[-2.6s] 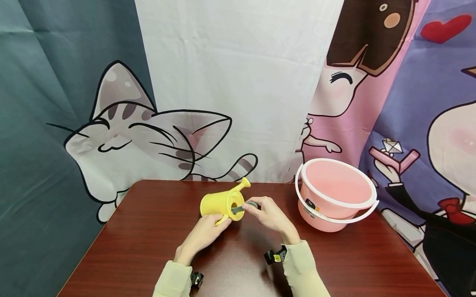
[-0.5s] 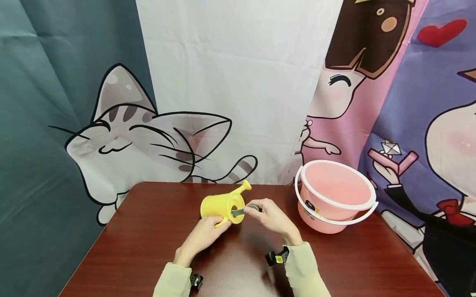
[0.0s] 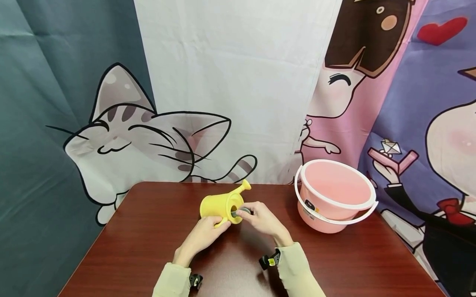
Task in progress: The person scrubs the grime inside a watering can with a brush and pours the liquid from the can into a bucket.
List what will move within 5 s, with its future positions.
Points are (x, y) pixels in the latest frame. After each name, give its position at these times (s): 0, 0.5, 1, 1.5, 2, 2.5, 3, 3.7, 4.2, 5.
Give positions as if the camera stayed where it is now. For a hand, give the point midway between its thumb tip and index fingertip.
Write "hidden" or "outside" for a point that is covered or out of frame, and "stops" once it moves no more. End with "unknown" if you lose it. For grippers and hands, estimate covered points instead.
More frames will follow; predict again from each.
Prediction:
right hand: (235, 216) (236, 216) (242, 215) (245, 213) (241, 213) (234, 216) (237, 216) (244, 214) (239, 215) (235, 216)

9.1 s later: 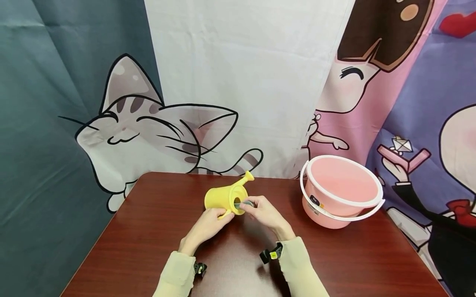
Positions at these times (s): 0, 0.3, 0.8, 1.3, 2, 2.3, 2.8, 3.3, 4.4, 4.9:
right hand: (240, 209) (244, 208) (246, 207) (242, 208) (245, 210) (248, 209) (249, 208) (242, 209) (249, 208) (248, 207)

